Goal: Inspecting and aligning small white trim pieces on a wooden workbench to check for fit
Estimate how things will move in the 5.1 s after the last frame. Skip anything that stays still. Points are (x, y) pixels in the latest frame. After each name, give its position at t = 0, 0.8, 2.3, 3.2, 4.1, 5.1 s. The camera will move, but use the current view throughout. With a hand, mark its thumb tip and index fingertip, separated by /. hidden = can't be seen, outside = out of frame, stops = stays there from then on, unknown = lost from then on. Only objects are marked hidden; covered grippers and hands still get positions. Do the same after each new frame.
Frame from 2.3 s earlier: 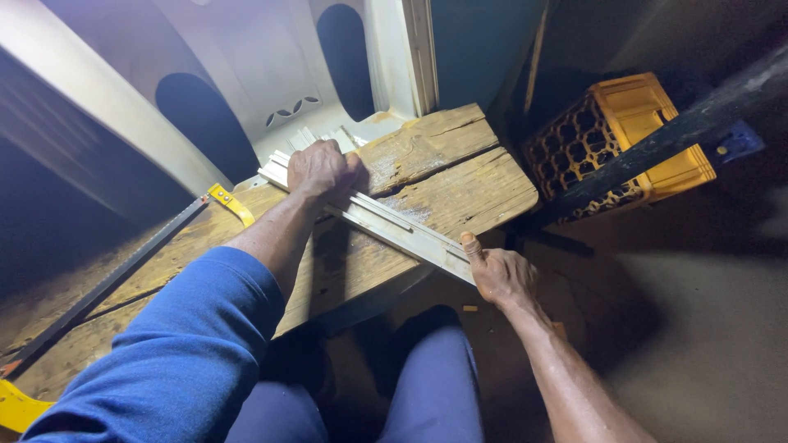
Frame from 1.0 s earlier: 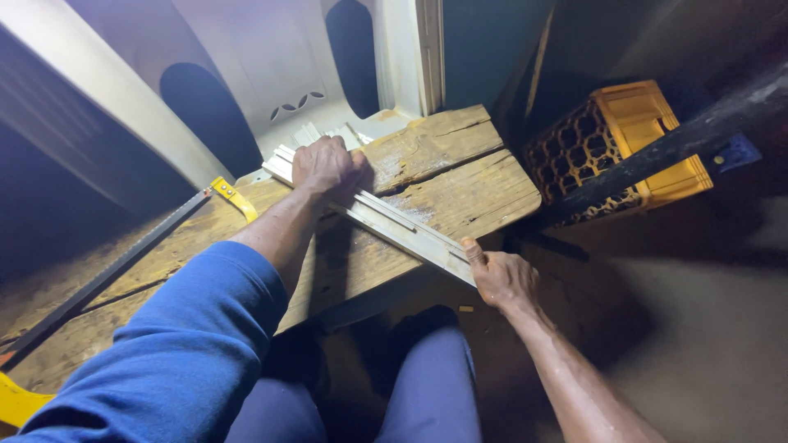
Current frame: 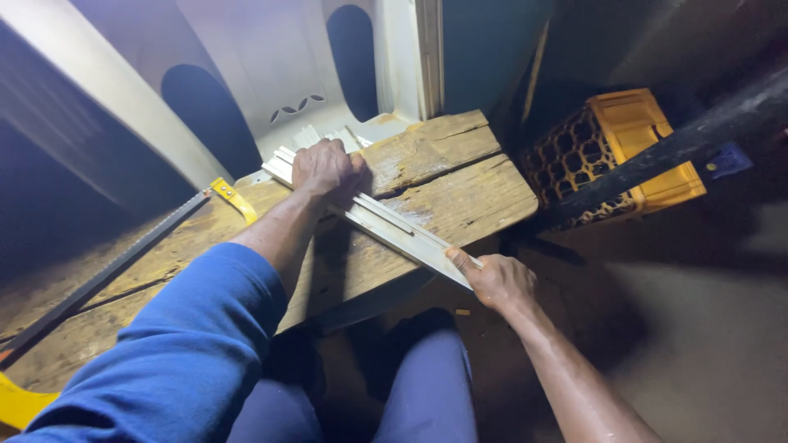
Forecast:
right hand: (449, 247)/(474, 283) (449, 247)/(475, 284) (453, 244)/(476, 279) (454, 244)/(474, 285) (469, 239)/(474, 280) (465, 242)/(485, 271)

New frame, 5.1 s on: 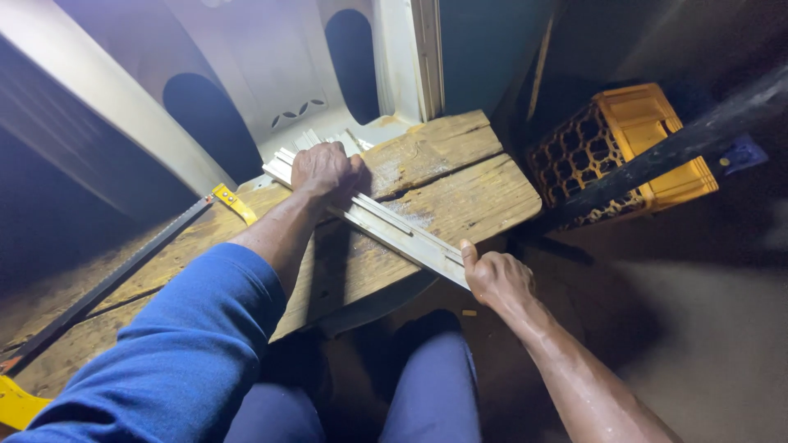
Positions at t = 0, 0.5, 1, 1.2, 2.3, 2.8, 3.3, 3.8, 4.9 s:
right hand: (466, 243)/(487, 272) (460, 244)/(471, 279) (460, 239)/(485, 274) (460, 239)/(484, 273) (450, 242)/(475, 280) (457, 248)/(474, 285) (454, 249)/(473, 277) (454, 244)/(477, 282) (449, 244)/(473, 280)

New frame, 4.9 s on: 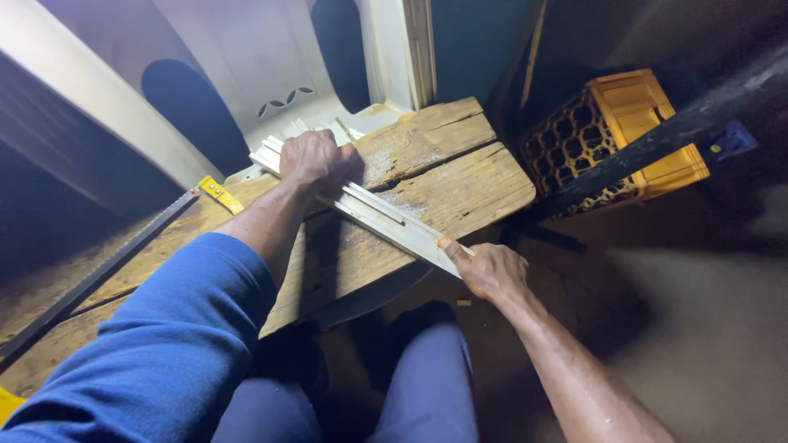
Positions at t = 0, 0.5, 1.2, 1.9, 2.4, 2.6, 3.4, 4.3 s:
right hand: (444, 235)/(469, 271) (446, 236)/(469, 275) (443, 235)/(468, 271) (462, 234)/(475, 268) (459, 232)/(479, 264) (462, 233)/(472, 268) (458, 229)/(479, 262) (451, 228)/(475, 272)

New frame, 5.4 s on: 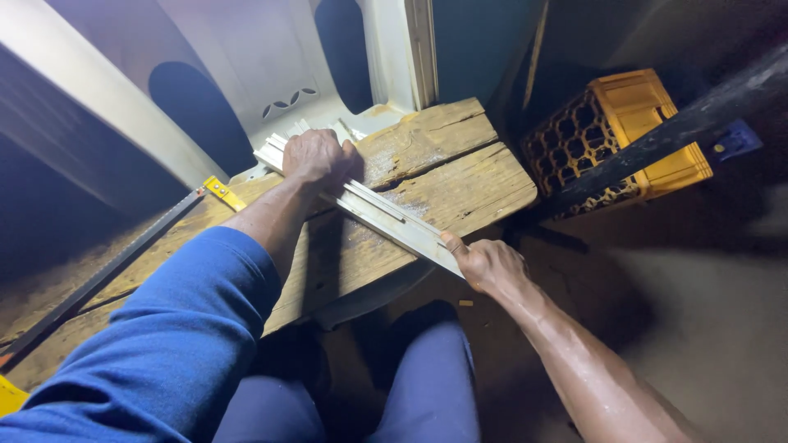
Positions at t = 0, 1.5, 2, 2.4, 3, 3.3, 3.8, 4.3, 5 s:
right hand: (445, 232)/(469, 271) (445, 239)/(470, 262) (466, 234)/(473, 269) (459, 232)/(476, 264) (462, 230)/(475, 265) (459, 234)/(467, 267) (455, 232)/(474, 260) (461, 234)/(468, 265) (460, 229)/(480, 257)

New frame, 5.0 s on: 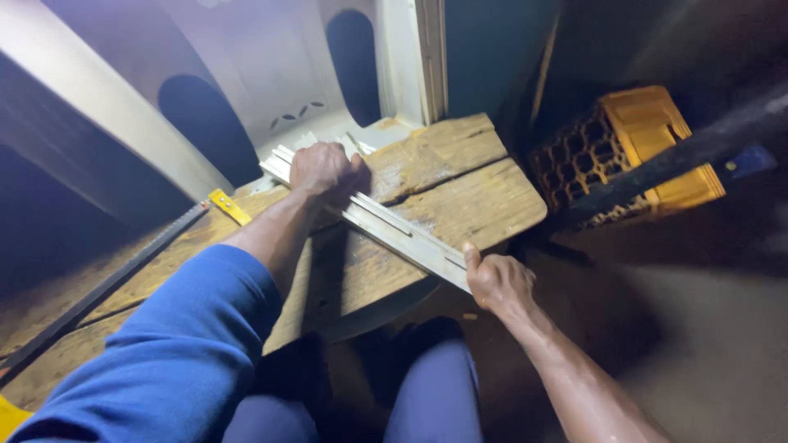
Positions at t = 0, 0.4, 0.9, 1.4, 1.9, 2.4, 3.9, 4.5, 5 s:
right hand: (468, 246)/(487, 274) (470, 246)/(476, 279) (468, 245)/(485, 275) (471, 243)/(481, 278) (463, 247)/(485, 276) (468, 241)/(482, 277) (461, 248)/(473, 286) (454, 247)/(480, 284) (454, 250)/(474, 287)

